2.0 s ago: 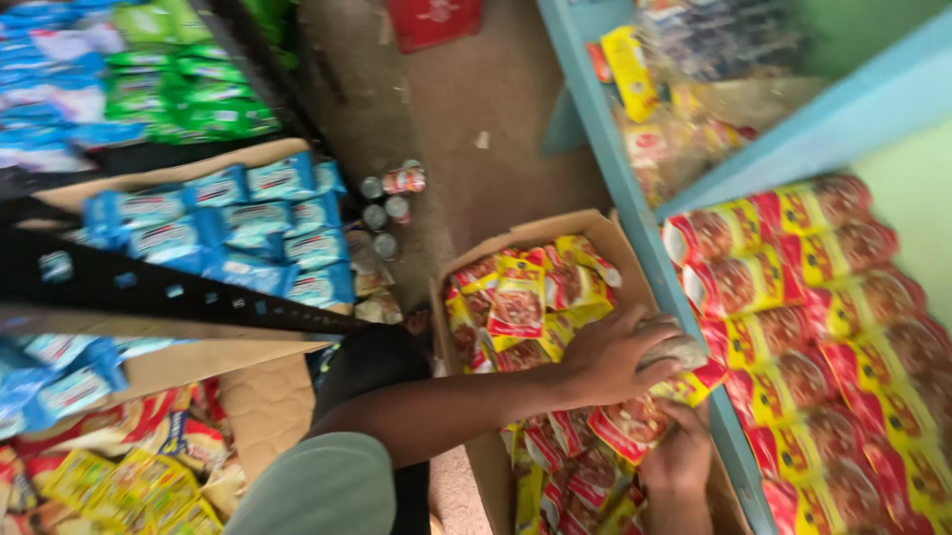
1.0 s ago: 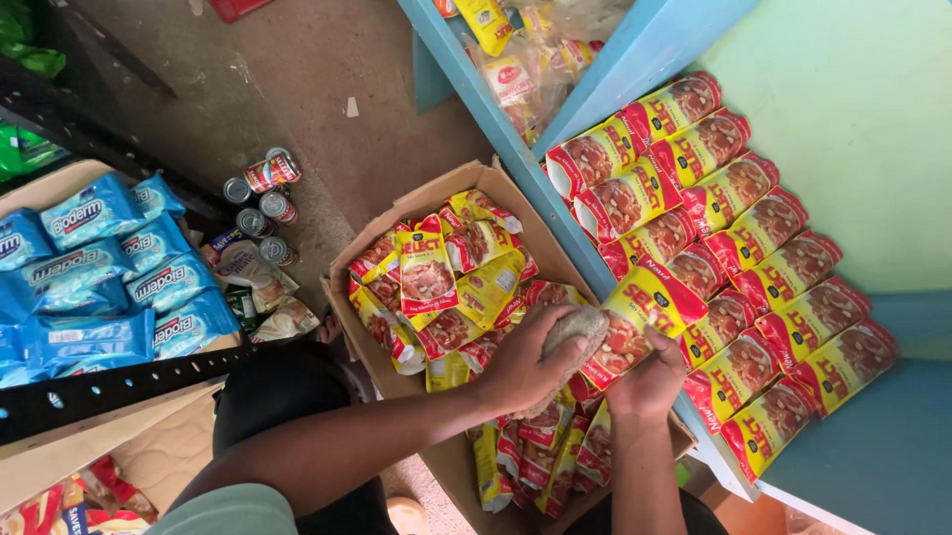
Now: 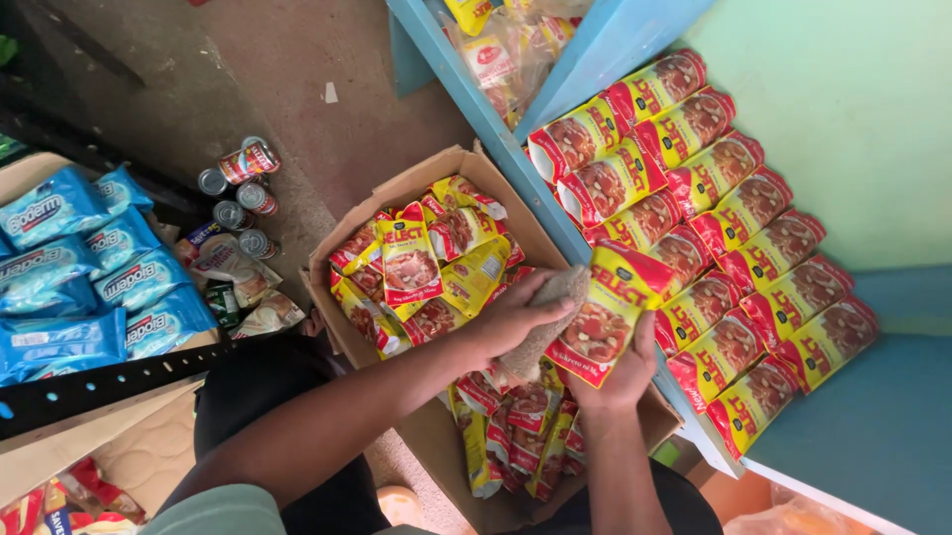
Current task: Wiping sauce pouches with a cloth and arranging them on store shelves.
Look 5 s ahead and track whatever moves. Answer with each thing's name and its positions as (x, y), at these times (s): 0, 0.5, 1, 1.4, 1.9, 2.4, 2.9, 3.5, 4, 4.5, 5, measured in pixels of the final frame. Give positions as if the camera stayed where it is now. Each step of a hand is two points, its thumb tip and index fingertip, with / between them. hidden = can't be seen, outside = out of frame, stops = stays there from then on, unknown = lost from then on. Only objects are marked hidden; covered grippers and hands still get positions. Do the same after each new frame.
red and yellow sauce pouch: (607, 314) (575, 320) (563, 310) (554, 322) (553, 325) (591, 314) (586, 336) (560, 346) (568, 344) (559, 349) (555, 345)
folded grey cloth: (544, 321) (542, 257) (567, 351) (557, 293) (563, 304) (533, 311) (548, 324) (567, 283) (574, 325) (560, 309) (562, 336)
left hand: (574, 305)/(574, 282) (560, 260)/(562, 225) (567, 365)/(585, 336) (556, 305)/(567, 271) (564, 313)/(571, 280) (557, 260)/(559, 269) (577, 341)/(581, 291) (566, 306)/(580, 268) (566, 343)/(592, 323) (550, 325)/(579, 314) (548, 352)/(577, 343)
right hand: (652, 312)/(619, 274) (610, 308)/(578, 293) (599, 306)/(572, 299) (590, 307)/(566, 301) (601, 303)/(562, 291) (625, 316)/(594, 291) (623, 293)/(574, 276) (607, 288)/(558, 282) (604, 326)/(561, 326) (592, 278)/(538, 287) (592, 291)/(538, 299)

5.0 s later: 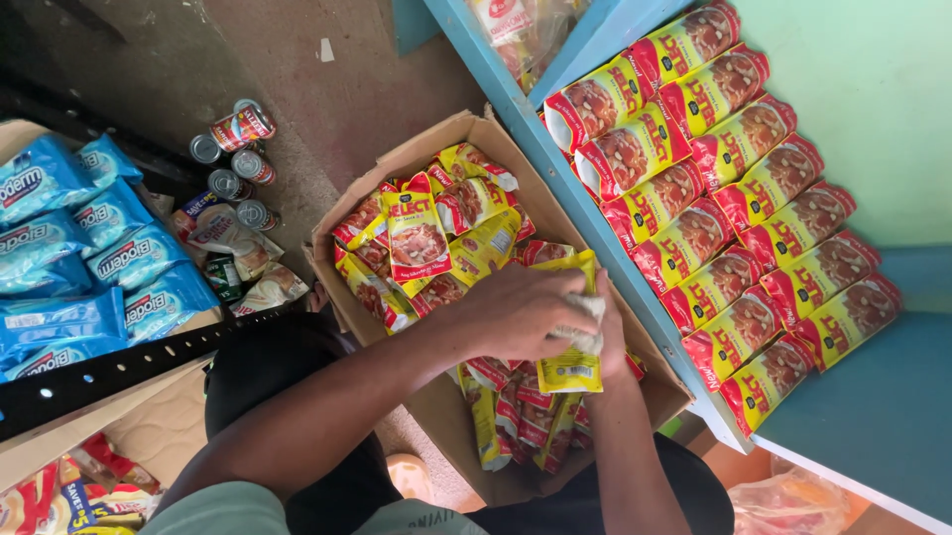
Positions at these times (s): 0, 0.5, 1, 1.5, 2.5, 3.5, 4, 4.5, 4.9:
red and yellow sauce pouch: (568, 325) (567, 339) (566, 340) (574, 330) (563, 333) (602, 303) (610, 304) (655, 304) (652, 298)
folded grey cloth: (580, 321) (577, 284) (580, 282) (573, 256) (568, 258) (564, 278) (568, 282) (551, 276) (559, 320)
left hand: (565, 337)/(596, 328) (569, 299)/(594, 282) (572, 299)/(602, 278) (563, 275)/(594, 248) (552, 279)/(583, 259) (559, 293)/(571, 265) (560, 298)/(576, 272) (549, 291)/(557, 266) (596, 312)/(597, 277)
right hand: (610, 270)/(552, 278) (607, 279)/(552, 281) (617, 319)/(569, 315) (604, 287)/(553, 279) (585, 321)/(572, 299) (631, 313)/(623, 296) (638, 311)/(631, 269) (697, 316)/(681, 253) (701, 307)/(680, 250)

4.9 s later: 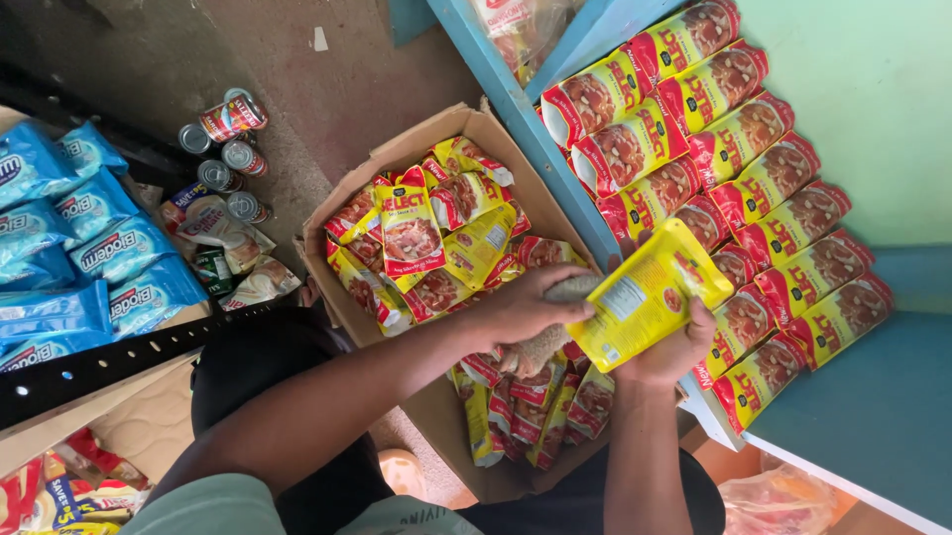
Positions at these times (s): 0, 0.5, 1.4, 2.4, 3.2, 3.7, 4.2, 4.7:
red and yellow sauce pouch: (647, 294) (653, 269) (606, 269) (658, 285) (649, 284) (626, 284) (633, 283) (605, 275)
folded grey cloth: (553, 315) (589, 264) (595, 316) (568, 307) (550, 322) (554, 295) (534, 265) (541, 314)
left hand: (591, 307)/(592, 272) (590, 287)/(605, 244) (578, 334)/(608, 320) (584, 310)/(590, 279) (574, 300)/(571, 284) (571, 295)/(567, 280) (560, 239)/(553, 226) (576, 279)/(577, 267)
right hand: (696, 303)/(675, 246) (646, 291)/(639, 264) (674, 284)/(604, 254) (690, 281)/(678, 261) (639, 303)/(649, 271) (629, 299)/(623, 273) (662, 290)/(655, 262) (644, 285)/(622, 260)

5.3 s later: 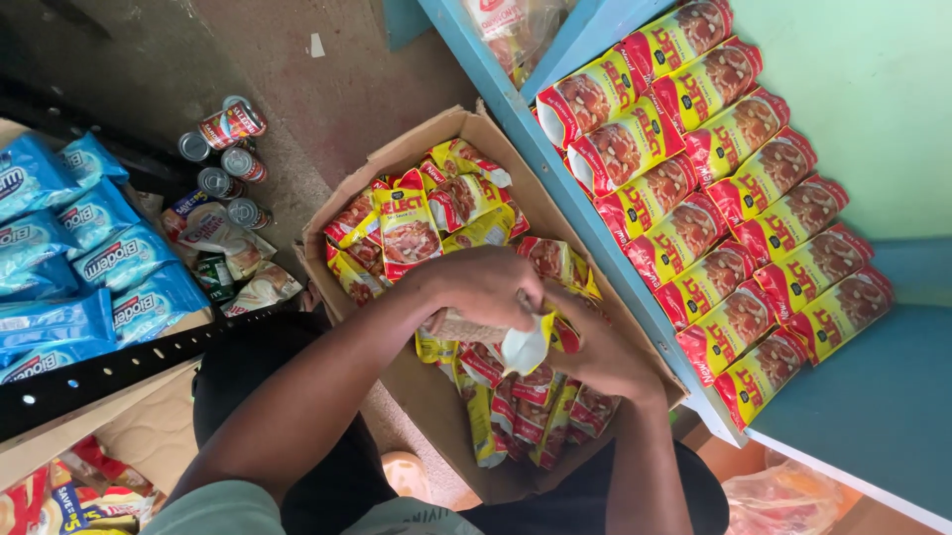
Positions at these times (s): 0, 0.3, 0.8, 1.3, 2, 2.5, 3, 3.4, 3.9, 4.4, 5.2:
red and yellow sauce pouch: (530, 342) (527, 369) (584, 285) (601, 278) (609, 272) (572, 279) (564, 277) (561, 279) (574, 283) (598, 310) (596, 300)
folded grey cloth: (473, 324) (463, 328) (518, 229) (538, 254) (527, 250) (547, 248) (540, 247) (545, 258) (521, 236) (567, 304) (590, 303)
left hand: (529, 326)/(532, 316) (536, 342)/(541, 333) (529, 249)/(546, 194) (575, 240)/(573, 194) (564, 240)/(551, 205) (559, 262)/(551, 231) (549, 261)/(545, 229) (550, 277)/(564, 238) (541, 182)/(535, 172) (595, 262)/(594, 241) (595, 309)/(588, 279)
right hand: (547, 356)/(534, 286) (533, 418)/(512, 377) (570, 309)/(578, 277) (574, 289)/(590, 265) (590, 287)/(606, 261) (585, 296)/(584, 261) (574, 304)/(572, 262) (567, 308)/(567, 267) (555, 285)/(568, 261) (641, 265)/(594, 251) (654, 275)/(595, 248)

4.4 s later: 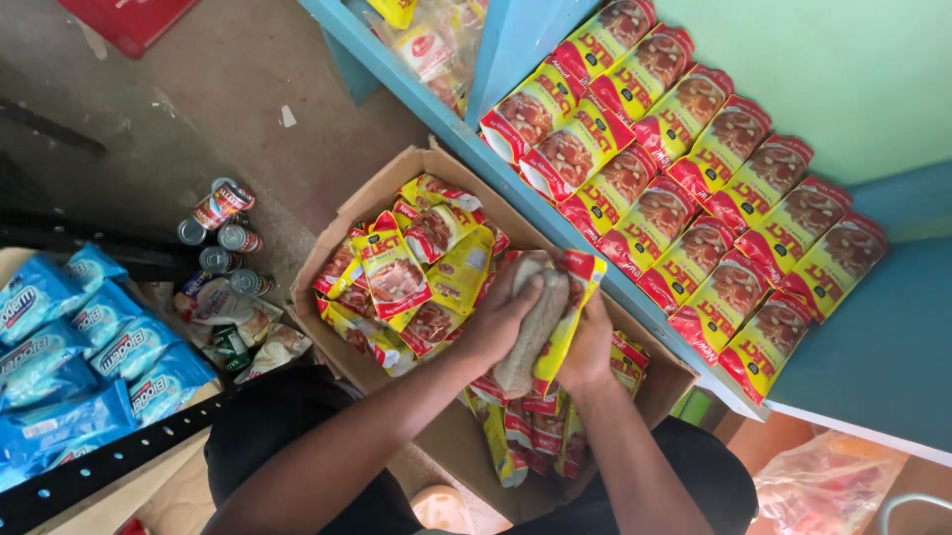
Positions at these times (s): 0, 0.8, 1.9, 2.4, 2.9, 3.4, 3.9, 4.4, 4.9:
red and yellow sauce pouch: (570, 320) (567, 311) (547, 308) (566, 302) (570, 298) (554, 309) (563, 306) (581, 306) (550, 309)
folded grey cloth: (531, 320) (552, 315) (525, 260) (538, 281) (567, 318) (566, 283) (554, 274) (533, 316) (491, 248)
left hand: (548, 276)/(550, 255) (556, 321)/(549, 293) (524, 255)/(516, 227) (536, 276)/(523, 246) (573, 354)/(563, 297) (565, 309)/(567, 270) (550, 290)/(553, 256) (538, 294)/(528, 263) (477, 225)/(486, 211)
right hand: (602, 270)/(556, 264) (616, 278)/(558, 260) (606, 289)/(544, 264) (614, 292)/(566, 263) (617, 274)/(566, 257) (601, 286)/(548, 269) (620, 280)/(560, 254) (623, 294)/(578, 263) (588, 313)/(569, 276)

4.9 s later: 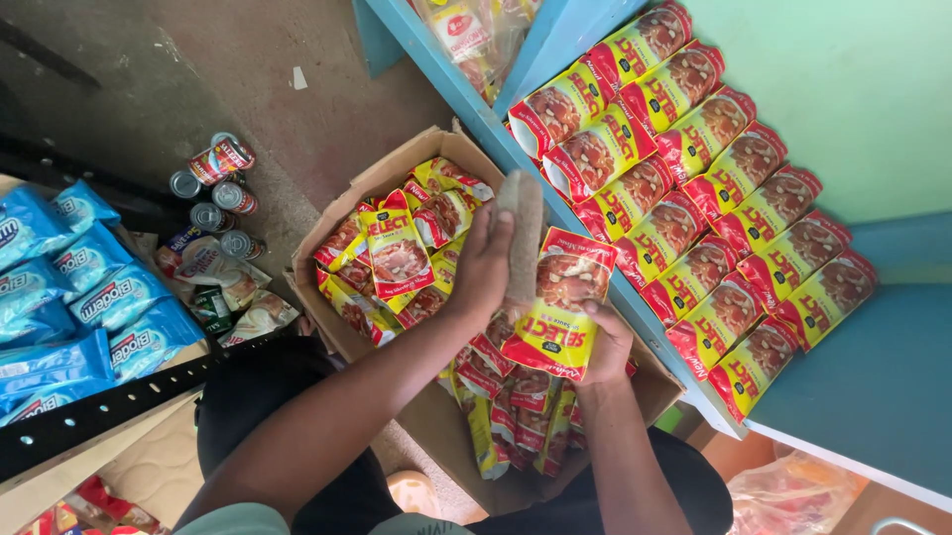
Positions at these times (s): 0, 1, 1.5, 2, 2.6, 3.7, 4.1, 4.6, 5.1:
red and yellow sauce pouch: (561, 305) (559, 309) (594, 302) (623, 296) (584, 300) (546, 318) (610, 291) (629, 291) (624, 291)
folded grey cloth: (521, 238) (535, 244) (556, 275) (563, 289) (574, 279) (559, 274) (560, 347) (543, 284) (542, 283)
left hand: (512, 213)/(517, 200) (545, 231)/(525, 186) (566, 272)/(551, 221) (575, 291)/(563, 245) (564, 299)/(578, 262) (549, 294)/(567, 254) (546, 351)/(572, 320) (540, 288)/(544, 251) (543, 281)/(538, 249)
right hand: (599, 312)/(582, 274) (588, 314)/(579, 270) (617, 307)/(605, 268) (647, 298)/(640, 262) (630, 285)/(598, 249) (609, 285)/(557, 268) (663, 284)/(635, 249) (668, 280)/(650, 248) (668, 287)/(646, 252)

